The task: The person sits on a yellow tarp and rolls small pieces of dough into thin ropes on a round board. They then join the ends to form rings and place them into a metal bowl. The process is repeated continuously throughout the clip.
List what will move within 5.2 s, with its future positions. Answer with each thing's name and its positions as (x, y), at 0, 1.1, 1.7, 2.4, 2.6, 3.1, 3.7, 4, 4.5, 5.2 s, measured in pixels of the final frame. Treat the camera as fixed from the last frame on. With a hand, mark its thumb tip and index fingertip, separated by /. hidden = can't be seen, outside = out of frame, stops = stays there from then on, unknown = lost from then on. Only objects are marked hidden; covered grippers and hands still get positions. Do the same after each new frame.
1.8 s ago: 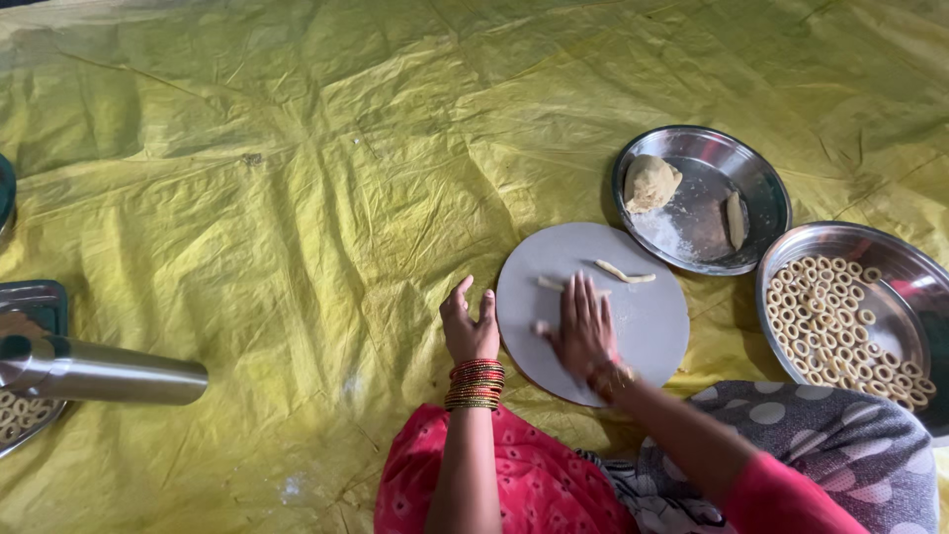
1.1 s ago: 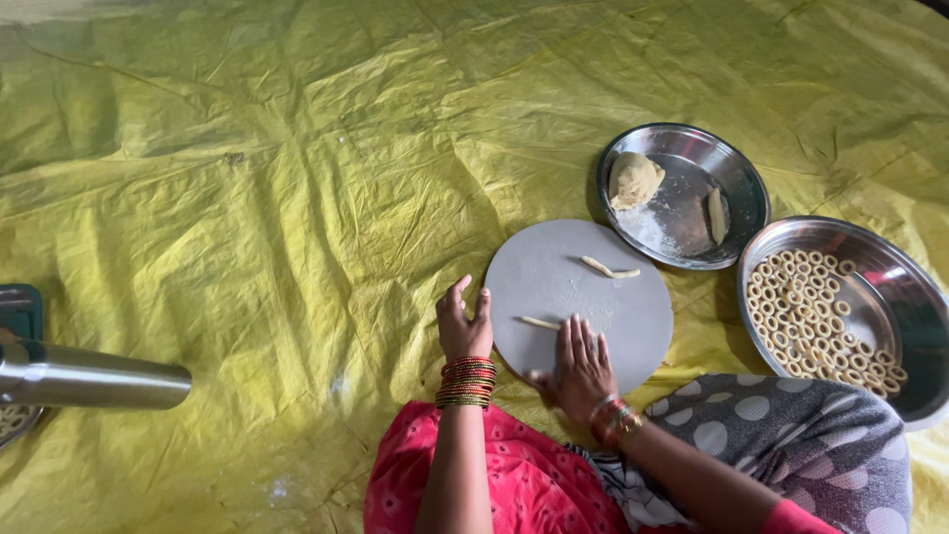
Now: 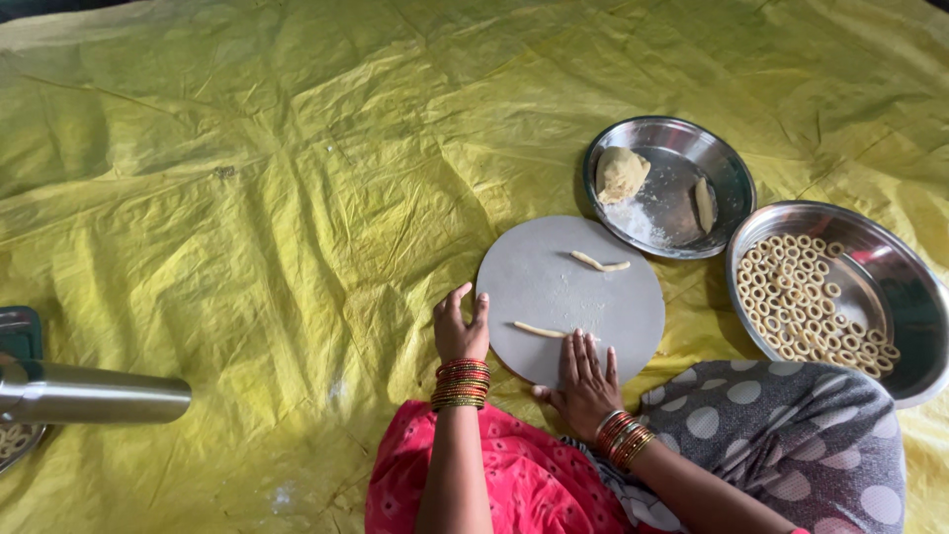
long thin dough rope: (556, 334) (555, 300) (559, 321) (553, 299) (550, 327) (552, 295) (549, 295) (548, 326) (549, 309) (551, 325)
left hand: (485, 294)/(466, 283) (477, 293)/(459, 282) (466, 291)/(445, 281) (461, 290)/(439, 280) (459, 288)/(434, 279) (458, 288)/(431, 278) (462, 290)/(442, 282) stops
right hand: (535, 386)/(571, 332) (507, 296)/(547, 256) (489, 325)/(516, 276) (479, 288)/(511, 247) (486, 360)/(506, 308) (490, 289)/(526, 248) (499, 315)/(533, 268) (512, 388)/(542, 328) (523, 337)/(559, 291) (534, 372)/(566, 321)

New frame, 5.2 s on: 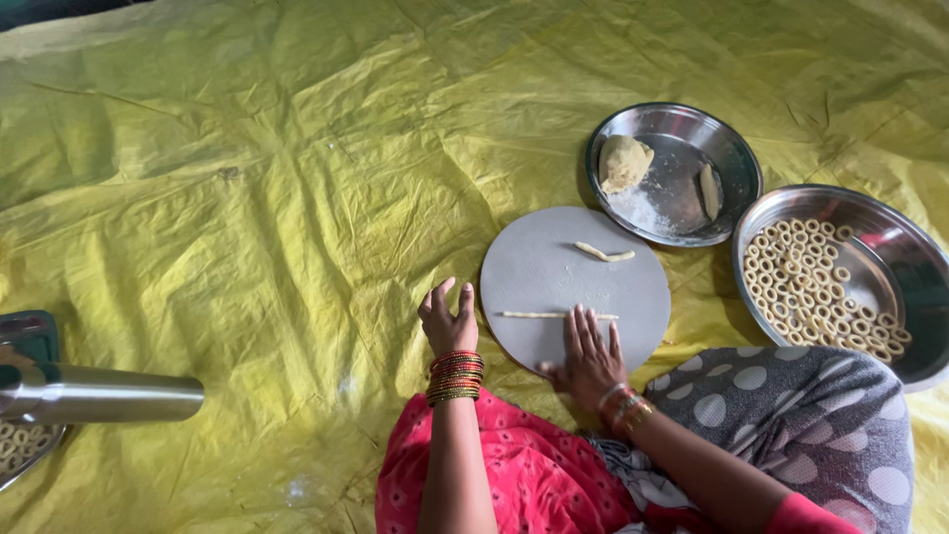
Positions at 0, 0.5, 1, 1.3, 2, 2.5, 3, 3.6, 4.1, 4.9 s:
long thin dough rope: (558, 314) (564, 294) (565, 297) (569, 318) (559, 305) (564, 303) (565, 333) (563, 337) (562, 307) (561, 311)
right hand: (541, 361)/(572, 310) (554, 303)/(593, 263) (554, 312)/(594, 271) (557, 352)/(596, 307) (533, 322)/(571, 279) (517, 310)/(553, 264) (507, 385)/(527, 324) (500, 377)/(513, 321) (489, 345)/(504, 292) (487, 337)/(500, 287)

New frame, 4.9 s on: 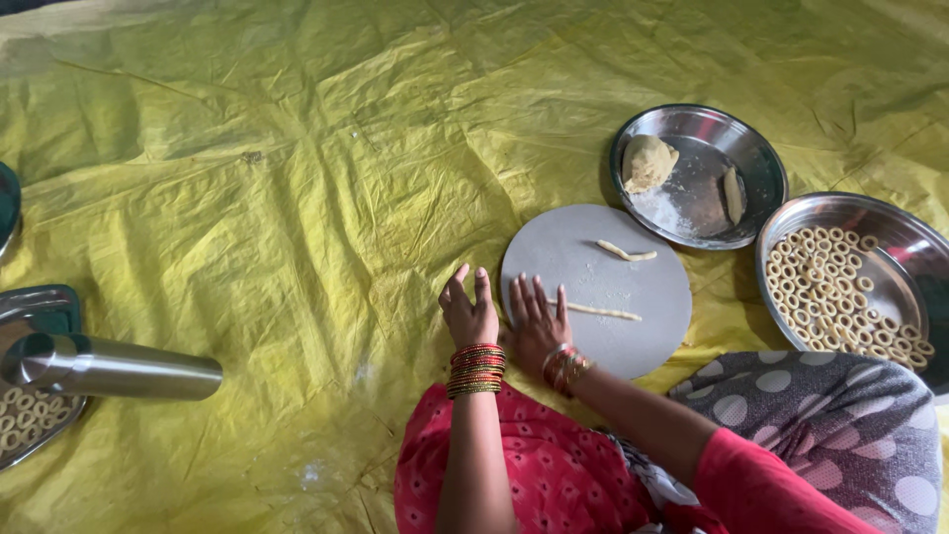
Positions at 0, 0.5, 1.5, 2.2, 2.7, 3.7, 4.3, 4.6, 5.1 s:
long thin dough rope: (577, 309) (576, 272) (575, 311) (574, 298) (576, 296) (586, 296) (595, 297) (589, 320) (596, 293)
left hand: (480, 272)/(463, 266) (482, 270)/(465, 266) (483, 269)/(465, 264) (489, 273)/(466, 267) (487, 277)/(463, 272) (487, 288)/(464, 283) stops
right hand: (501, 330)/(516, 282) (509, 314)/(534, 260) (548, 378)/(582, 319) (539, 331)/(571, 283) (547, 322)/(580, 277) (564, 314)/(602, 272) (577, 314)/(617, 275) (573, 363)/(611, 319) (609, 301)/(653, 260)

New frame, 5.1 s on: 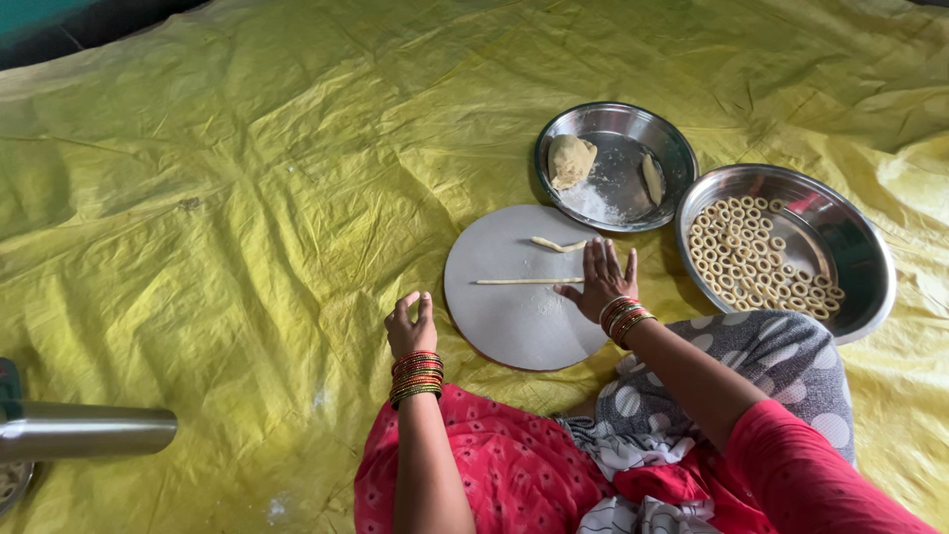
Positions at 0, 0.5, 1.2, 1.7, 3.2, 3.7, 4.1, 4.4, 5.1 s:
long thin dough rope: (541, 280) (545, 276) (551, 277) (551, 272) (564, 278) (600, 311) (598, 308) (588, 302) (580, 316)
left hand: (426, 294)/(413, 295) (427, 295)/(416, 297) (430, 295)/(421, 297) (432, 299)/(421, 300) (476, 300)/(477, 299) (507, 321)/(498, 310) (516, 338)/(505, 322) (535, 351)/(524, 330) (510, 328)/(492, 308)
right hand: (554, 286)/(588, 240) (546, 299)/(584, 258) (544, 306)/(575, 262) (550, 286)/(581, 248) (586, 278)/(583, 275) (534, 333)/(522, 303) (537, 321)/(528, 306) (540, 309)/(536, 296) (529, 336)/(521, 322)

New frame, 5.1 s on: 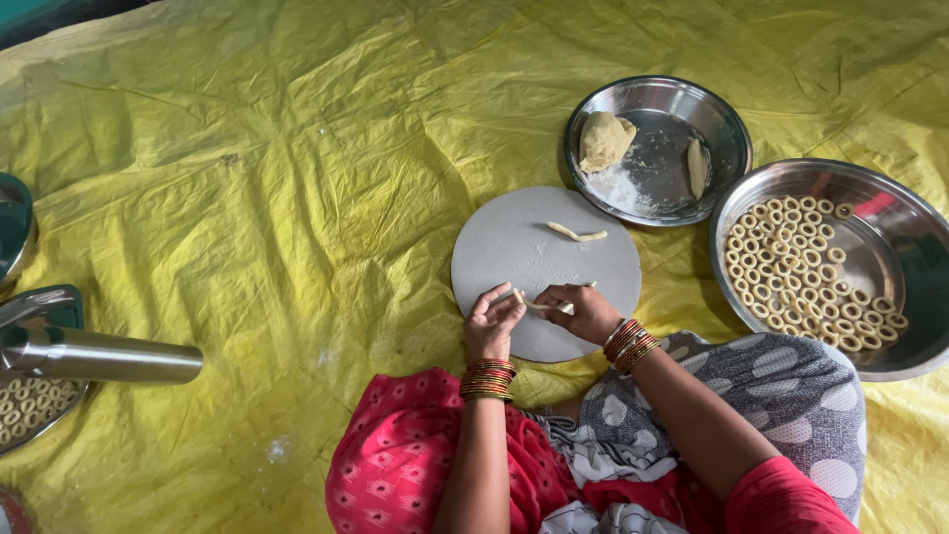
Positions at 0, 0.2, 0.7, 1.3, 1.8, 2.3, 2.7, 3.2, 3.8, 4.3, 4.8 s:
small dough ring: hidden hidden hidden hidden (525, 308) (530, 308) (530, 307) (533, 309) (533, 308) (547, 282) (786, 197)
left hand: (523, 305)/(509, 282) (526, 308)/(516, 284) (529, 309)/(527, 277) (519, 312)/(512, 283) (524, 307)/(510, 288) (529, 307)/(515, 286) (519, 303)/(515, 287) (523, 303)/(514, 290) (515, 304)/(505, 290) (515, 319)/(516, 308) (517, 316)/(514, 303)
right hand: (543, 315)/(538, 300) (541, 315)/(536, 303) (543, 313)/(537, 304) (554, 303)/(543, 295) (551, 288)/(550, 282) (542, 306)/(526, 294) (549, 298)/(532, 298) (545, 306)/(533, 299) (548, 307)/(534, 299) (555, 278)/(548, 274) (817, 203)/(805, 197)

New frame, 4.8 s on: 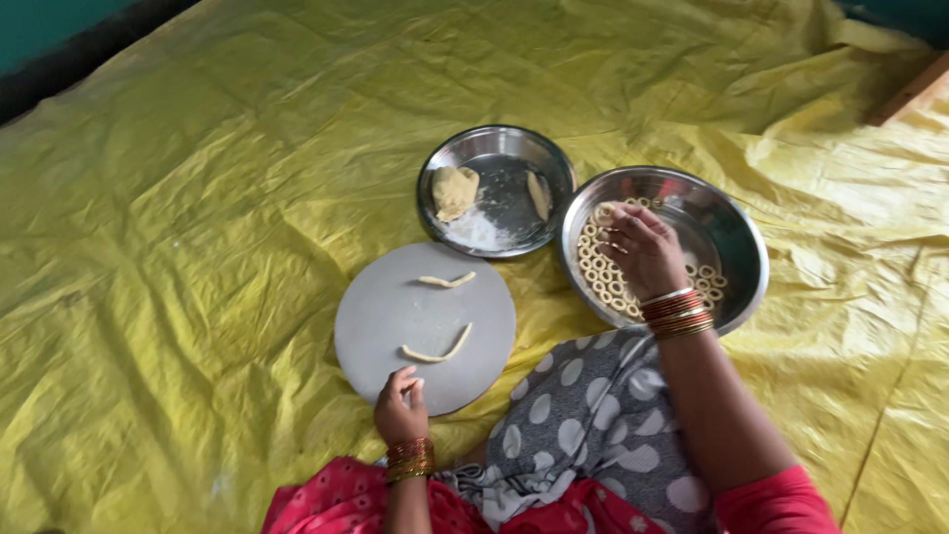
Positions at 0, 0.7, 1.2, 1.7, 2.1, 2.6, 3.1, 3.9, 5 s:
small dough ring: (603, 217) (675, 257) hidden hidden hidden hidden hidden hidden hidden
left hand: (418, 381)/(411, 369) (421, 373)/(402, 361) (421, 373)/(403, 362) (413, 371)/(396, 359) (402, 370)/(396, 340) (393, 356)/(399, 344) (402, 370)/(400, 366) (406, 393)/(407, 388) (407, 391)/(408, 390)
right hand: (626, 217)/(617, 213) (687, 242)/(683, 241) (678, 244)/(673, 237) (680, 247)/(682, 250) (676, 253)/(683, 244) (551, 261)/(543, 241) (436, 383)/(417, 349) (426, 395)/(420, 386) (428, 390)/(419, 374)

